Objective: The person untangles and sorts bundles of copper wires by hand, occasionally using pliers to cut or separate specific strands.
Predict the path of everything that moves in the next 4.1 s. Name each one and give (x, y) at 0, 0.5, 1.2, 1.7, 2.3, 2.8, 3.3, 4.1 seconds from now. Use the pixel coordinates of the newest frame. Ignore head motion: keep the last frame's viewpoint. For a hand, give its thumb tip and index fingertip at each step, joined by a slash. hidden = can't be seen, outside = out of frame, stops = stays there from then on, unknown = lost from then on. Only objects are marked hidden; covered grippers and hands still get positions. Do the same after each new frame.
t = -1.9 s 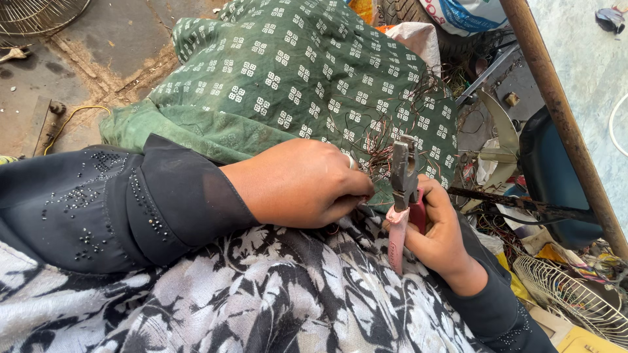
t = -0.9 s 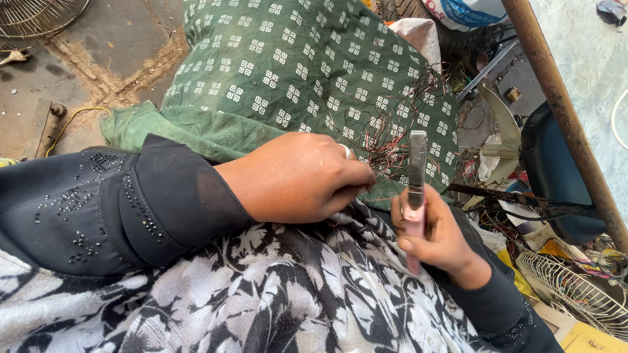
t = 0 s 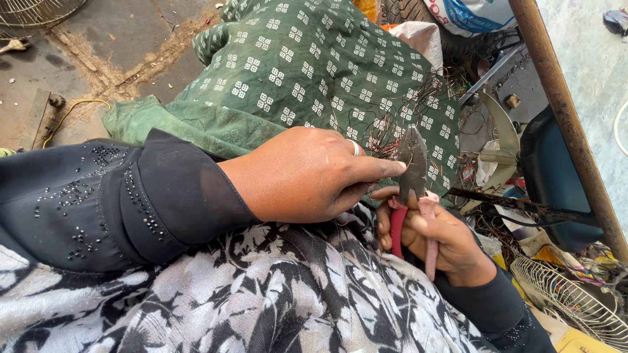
pink-handled pliers: (414, 194) (418, 193) (412, 189) (465, 184) (467, 196) (531, 176) (557, 84) outside
copper wire bundle: (378, 155) (379, 156) (359, 180) (355, 201) (361, 194) (357, 196) (333, 178) (329, 117)
left hand: (365, 190)/(398, 168) (362, 189)/(397, 169) (363, 176)/(371, 172) (361, 196)/(372, 195) (362, 201)/(377, 197) (362, 193)/(375, 190) (353, 154)/(363, 157) (337, 70)/(351, 69)
right hand: (416, 215)/(379, 195) (422, 217)/(386, 206) (400, 214)/(382, 196) (439, 205)/(437, 172) (440, 222)/(448, 175) (487, 190)/(532, 157) (531, 103)/(564, 74) (329, 177)/(358, 98)

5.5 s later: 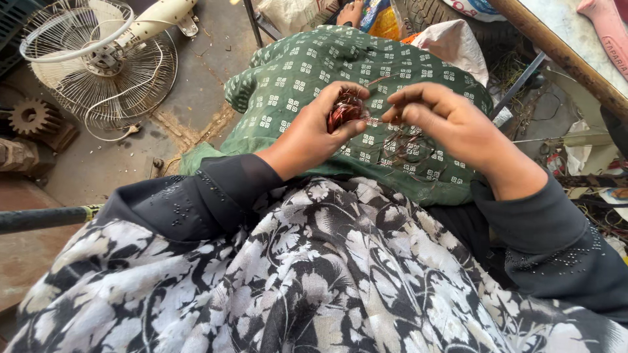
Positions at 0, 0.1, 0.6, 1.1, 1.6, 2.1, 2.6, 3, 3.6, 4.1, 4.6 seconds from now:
copper wire bundle: (346, 113) (346, 116) (330, 112) (325, 124) (313, 107) (314, 130) (305, 133) (323, 147) (345, 150) (362, 157) (355, 135)
left hand: (367, 127)/(367, 92) (365, 128)/(368, 99) (347, 129)/(348, 114) (346, 141)/(346, 127) (331, 125)/(328, 106) (323, 151)/(328, 130) (333, 153)/(341, 127) (333, 115)/(356, 116) (358, 129)/(367, 122) (354, 154)/(373, 150) (382, 117)/(372, 129)
right hand: (407, 116)/(393, 100) (399, 145)/(388, 109) (417, 151)/(409, 130) (424, 146)/(430, 115) (419, 161)/(423, 154) (465, 162)/(476, 148) (402, 168)/(389, 153) (400, 199)/(408, 178) (386, 183)/(382, 146) (385, 180)/(382, 165) (396, 152)/(387, 124)

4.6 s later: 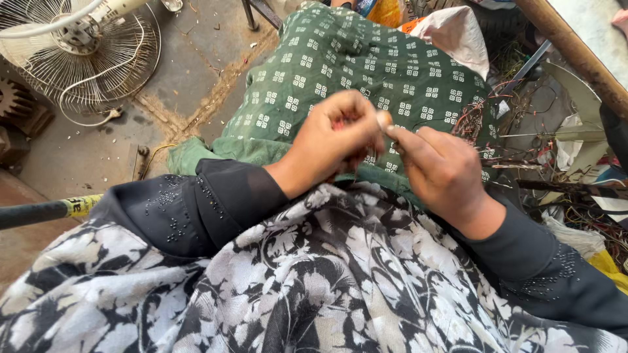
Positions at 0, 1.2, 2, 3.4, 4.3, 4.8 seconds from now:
copper wire bundle: (355, 135) (383, 131) (366, 152) (378, 170) (343, 93) (355, 126)
left hand: (385, 118)/(375, 130) (372, 88)/(389, 83) (398, 97)/(399, 122) (370, 199)/(400, 129) (359, 103)/(347, 97) (389, 143)/(363, 135)
right hand: (397, 153)/(390, 125) (369, 166)/(371, 160) (359, 176)/(367, 174) (379, 183)/(387, 175) (428, 142)/(431, 134) (397, 154)/(404, 124)

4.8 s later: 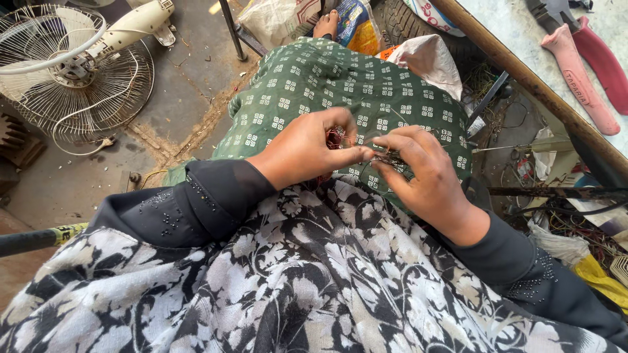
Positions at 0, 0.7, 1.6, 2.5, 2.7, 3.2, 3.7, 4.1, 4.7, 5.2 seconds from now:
copper wire bundle: (337, 142) (333, 152) (333, 160) (315, 116) (317, 119) (300, 99) (294, 99) (283, 96) (261, 82) (291, 97)
left hand: (367, 156)/(344, 151) (358, 148)/(370, 142) (352, 174)/(356, 174) (331, 115)/(332, 115) (334, 123)/(335, 122) (318, 102)/(319, 104) (311, 100)/(313, 101) (301, 82)/(304, 82) (279, 71)/(275, 74) (311, 91)/(312, 92)
right hand: (376, 167)/(379, 139) (403, 145)/(395, 144) (451, 118)/(453, 117) (453, 220)/(429, 222) (422, 219)/(389, 192) (437, 212)/(406, 196) (534, 185)/(523, 192) (488, 172)/(468, 164) (566, 176)/(573, 145) (464, 138)/(463, 119)

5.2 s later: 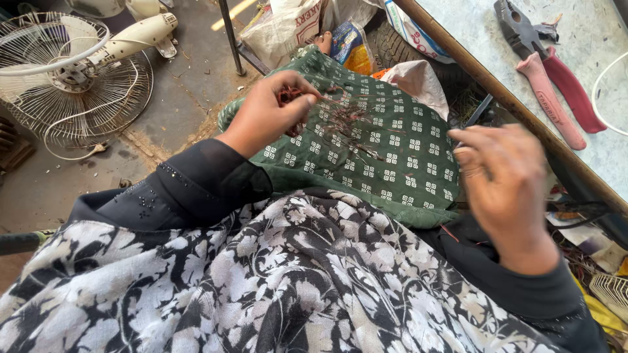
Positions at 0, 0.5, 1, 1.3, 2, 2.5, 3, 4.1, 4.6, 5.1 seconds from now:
copper wire bundle: (292, 103) (320, 133) (327, 141) (329, 144) (323, 129) (306, 120) (309, 128) (330, 132) (330, 122) (345, 148)
left hand: (313, 98)/(313, 99) (343, 137)/(346, 133) (343, 150)/(350, 141) (344, 155)/(351, 145) (340, 138)/(342, 133) (324, 128)/(327, 125) (323, 141)/(324, 127) (308, 100)/(322, 105) (355, 130)/(330, 110) (347, 119)/(347, 126)
right hand: (456, 145)/(455, 128) (402, 172)/(392, 153) (423, 153)/(412, 157) (407, 178)/(396, 166) (496, 165)/(480, 178) (480, 155)/(460, 120) (470, 152)/(447, 143) (349, 200)/(335, 184) (403, 149)/(388, 154) (329, 207)/(306, 177)

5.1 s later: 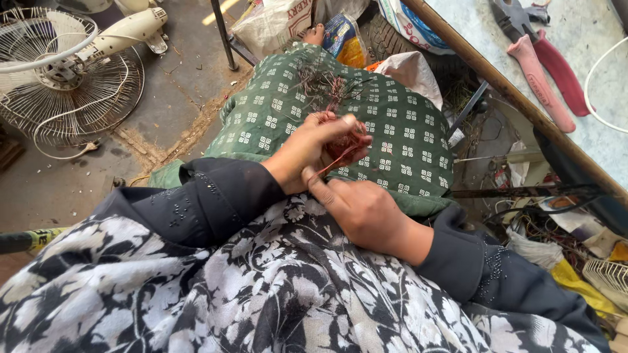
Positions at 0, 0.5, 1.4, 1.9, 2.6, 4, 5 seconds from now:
copper wire bundle: (343, 145) (333, 154) (342, 138) (336, 157) (336, 135) (335, 143) (340, 154)
left hand: (346, 116)/(345, 123) (357, 142)/(349, 146) (351, 114)/(360, 128) (357, 148)/(349, 147) (351, 120)/(353, 126) (350, 132)/(346, 135) (359, 132)/(365, 126)
right hand: (328, 204)/(305, 174) (375, 156)/(371, 164) (350, 190)/(331, 163) (377, 156)/(380, 156) (344, 192)/(333, 160) (354, 180)/(346, 143) (366, 186)/(361, 173)

